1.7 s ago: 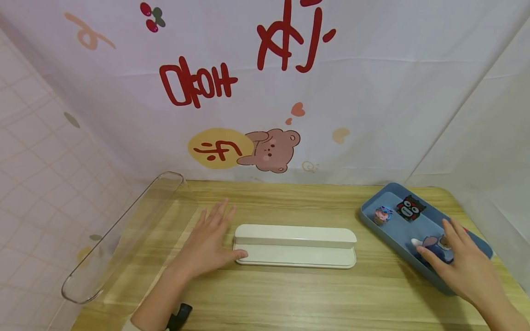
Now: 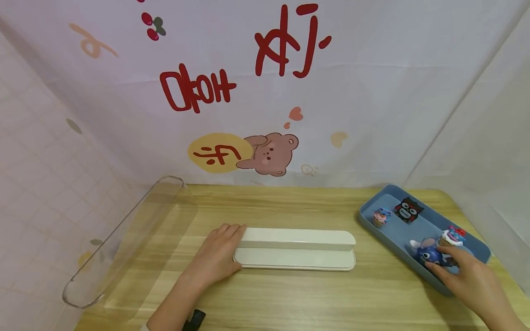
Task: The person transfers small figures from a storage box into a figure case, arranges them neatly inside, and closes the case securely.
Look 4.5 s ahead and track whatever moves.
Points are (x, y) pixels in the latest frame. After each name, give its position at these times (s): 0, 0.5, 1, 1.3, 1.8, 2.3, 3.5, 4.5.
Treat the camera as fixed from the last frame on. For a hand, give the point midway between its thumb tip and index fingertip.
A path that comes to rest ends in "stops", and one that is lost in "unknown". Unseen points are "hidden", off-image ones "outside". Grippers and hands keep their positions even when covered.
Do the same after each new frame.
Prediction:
dark blue big-eared Stitch figure: (431, 255) (431, 253) (435, 247) (437, 243) (427, 232) (410, 223) (360, 221) (314, 227)
right hand: (436, 259) (437, 259) (441, 257) (445, 250) (431, 237) (413, 228) (365, 227) (318, 231)

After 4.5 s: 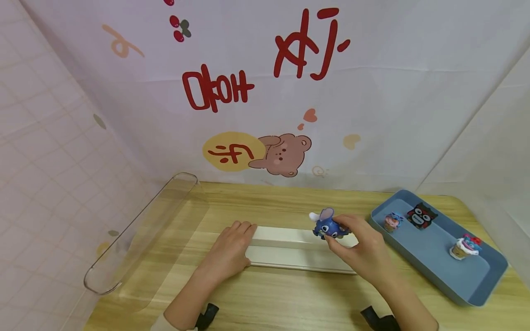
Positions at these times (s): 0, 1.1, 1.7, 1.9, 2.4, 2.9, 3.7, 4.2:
dark blue big-eared Stitch figure: (328, 227) (285, 240) (275, 246) (272, 248) (268, 249) stops
right hand: (331, 231) (288, 244) (275, 250) (272, 252) (269, 254) (267, 253) (270, 252) (289, 231)

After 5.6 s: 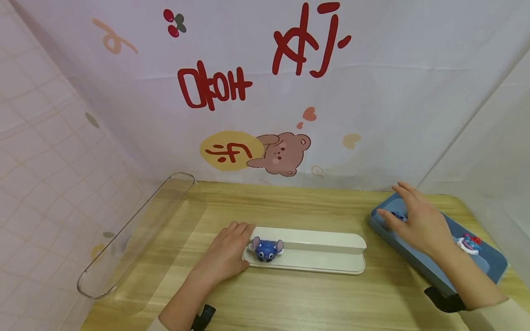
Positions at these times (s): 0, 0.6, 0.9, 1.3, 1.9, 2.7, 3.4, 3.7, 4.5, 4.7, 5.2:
small blue and pink figure: (397, 217) (397, 217) (397, 217) (395, 220) (400, 217) (407, 208) (398, 210) (390, 212) (365, 221) (359, 223) (345, 230)
right hand: (389, 201) (390, 213) (391, 217) (391, 218) (398, 216) (408, 206) (399, 208) (392, 211) (367, 222) (361, 225) (345, 230)

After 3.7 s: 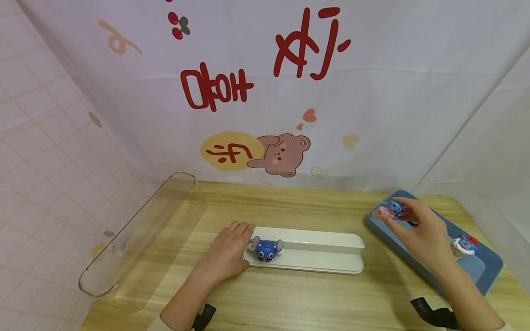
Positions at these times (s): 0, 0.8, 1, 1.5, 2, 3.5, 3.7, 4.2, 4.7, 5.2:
small blue and pink figure: (388, 211) (365, 219) (359, 222) (345, 228) (330, 234) (302, 250) stops
right hand: (390, 211) (365, 221) (360, 225) (344, 229) (328, 237) (300, 252) stops

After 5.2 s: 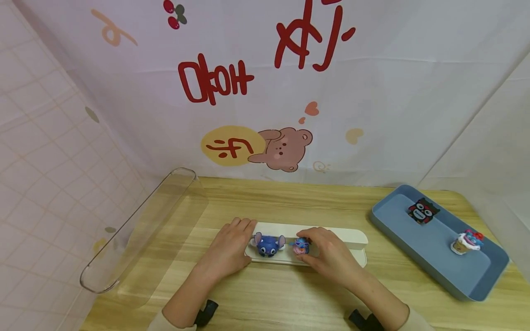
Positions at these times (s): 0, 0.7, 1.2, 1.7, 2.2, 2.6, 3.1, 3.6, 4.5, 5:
black and red bear figure: (422, 211) (422, 211) (422, 211) (422, 211) (422, 211) (422, 211) (423, 210) (421, 211) (422, 206) (430, 201)
right hand: (298, 248) (313, 239) (353, 217) (391, 201) (418, 193) (424, 199) (424, 210) (430, 210) (430, 205) (442, 201)

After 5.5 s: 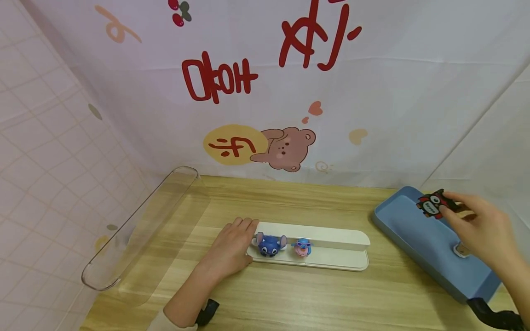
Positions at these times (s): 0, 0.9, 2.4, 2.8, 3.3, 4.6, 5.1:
black and red bear figure: (436, 204) (413, 213) (352, 239) (341, 246) (334, 249) (327, 248) (328, 249)
right hand: (449, 204) (424, 218) (360, 244) (348, 249) (339, 252) (332, 251) (334, 248)

